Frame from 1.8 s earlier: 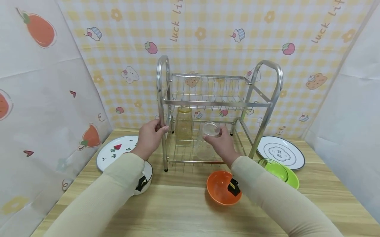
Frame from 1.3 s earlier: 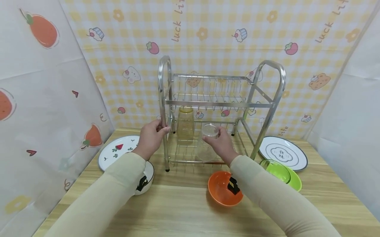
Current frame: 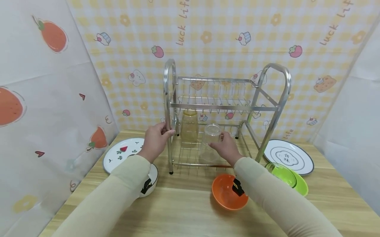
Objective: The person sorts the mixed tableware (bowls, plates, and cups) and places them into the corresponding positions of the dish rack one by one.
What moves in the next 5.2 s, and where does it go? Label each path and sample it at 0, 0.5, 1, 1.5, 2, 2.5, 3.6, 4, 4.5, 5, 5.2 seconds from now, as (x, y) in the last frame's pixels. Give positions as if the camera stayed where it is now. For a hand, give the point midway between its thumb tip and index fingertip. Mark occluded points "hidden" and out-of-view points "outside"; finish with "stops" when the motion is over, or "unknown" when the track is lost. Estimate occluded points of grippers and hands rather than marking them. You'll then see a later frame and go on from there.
clear colorless cup: (211, 142) (211, 139) (210, 138) (210, 135) (209, 132) (209, 130) stops
right hand: (212, 138) (212, 136) (213, 134) (212, 132) (213, 129) (213, 127) (213, 124) stops

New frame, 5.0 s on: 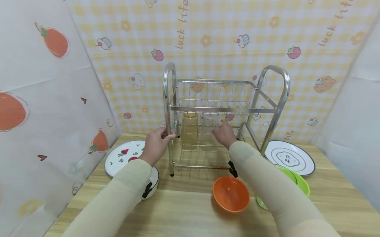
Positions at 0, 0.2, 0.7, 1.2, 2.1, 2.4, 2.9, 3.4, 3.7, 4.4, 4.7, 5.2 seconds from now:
green translucent cup: (267, 196) (267, 196) (267, 196) (267, 196) (267, 196) (267, 196) (267, 196) (267, 196) (267, 196) (267, 196) (267, 196) (288, 190)
left hand: (172, 136) (171, 136) (171, 137) (171, 136) (165, 140) (165, 146) (167, 157) (175, 168) (180, 172) (189, 178) (189, 179) (194, 184)
right hand: (215, 124) (215, 125) (215, 134) (218, 143) (227, 164) (231, 170) (241, 176) (260, 172) (272, 169) (282, 167) (283, 167) (283, 170)

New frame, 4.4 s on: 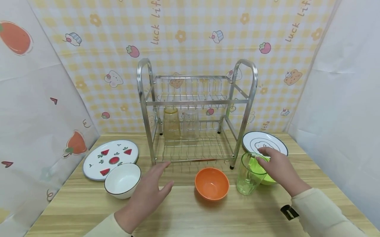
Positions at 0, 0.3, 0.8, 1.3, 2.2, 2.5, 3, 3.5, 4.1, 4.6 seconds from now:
green translucent cup: (249, 174) (249, 174) (249, 172) (250, 171) (239, 166) (232, 164) (219, 164) (213, 164) (203, 166) (197, 168)
left hand: (169, 173) (170, 174) (174, 179) (175, 180) (171, 179) (171, 176) (173, 167) (179, 160) (190, 153) (186, 162)
right hand: (257, 155) (257, 156) (258, 158) (258, 161) (251, 156) (245, 152) (230, 149) (220, 151) (206, 153) (198, 156)

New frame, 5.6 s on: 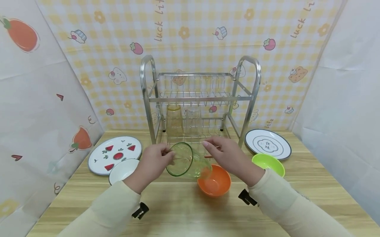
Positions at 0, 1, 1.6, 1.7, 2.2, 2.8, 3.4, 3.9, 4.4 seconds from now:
green translucent cup: (189, 162) (184, 155) (187, 150) (188, 150) (190, 150) (192, 149) (196, 151) (201, 149) (209, 145)
left hand: (172, 157) (160, 153) (163, 150) (165, 150) (167, 152) (171, 153) (177, 158) (176, 159) (165, 153)
right hand: (200, 145) (208, 147) (200, 152) (200, 150) (199, 144) (203, 140) (208, 141) (212, 139) (220, 135)

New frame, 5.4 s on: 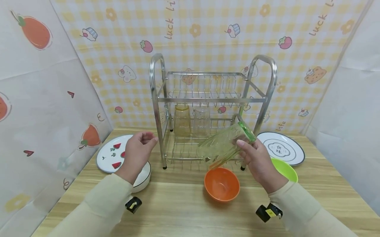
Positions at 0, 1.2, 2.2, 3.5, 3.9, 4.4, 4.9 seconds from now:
green translucent cup: (226, 145) (230, 137) (229, 138) (230, 141) (229, 141) (228, 138) (227, 137)
left hand: (152, 137) (155, 125) (160, 125) stops

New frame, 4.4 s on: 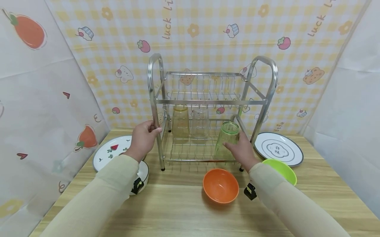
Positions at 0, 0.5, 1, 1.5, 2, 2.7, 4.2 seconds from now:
green translucent cup: (227, 140) (226, 138) (225, 135) (225, 133) (224, 132) (223, 129) (223, 125)
right hand: (227, 136) (228, 134) (226, 130) (225, 127) stops

